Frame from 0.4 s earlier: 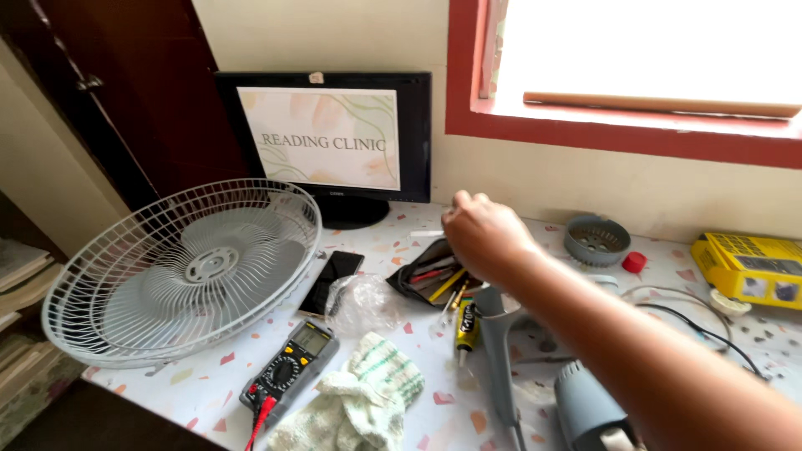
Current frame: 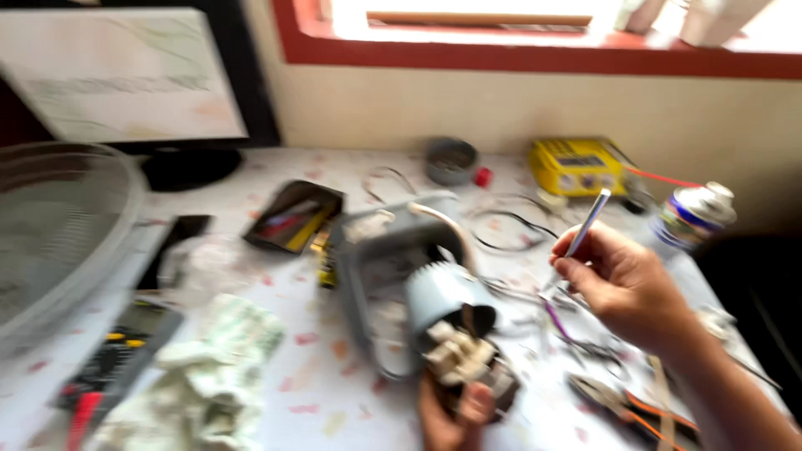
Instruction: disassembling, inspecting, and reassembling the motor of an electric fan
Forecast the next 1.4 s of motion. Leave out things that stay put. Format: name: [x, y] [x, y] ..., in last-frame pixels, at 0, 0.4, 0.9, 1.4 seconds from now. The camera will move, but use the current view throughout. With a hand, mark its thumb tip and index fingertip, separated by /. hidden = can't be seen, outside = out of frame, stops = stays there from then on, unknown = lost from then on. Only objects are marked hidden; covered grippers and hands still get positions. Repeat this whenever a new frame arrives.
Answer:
slim silver craft knife: [578, 241] [659, 301] [618, 386] [551, 415]
metal fan motor with gearbox: [469, 366] [483, 383] [471, 382] [472, 383]
left hand: [480, 389]/[446, 352] [476, 396]/[466, 355] [437, 387]/[475, 363] [441, 388]/[479, 365]
right hand: [554, 264]/[551, 258] [636, 314]/[634, 310] [594, 395]/[589, 379] [557, 425]/[557, 394]

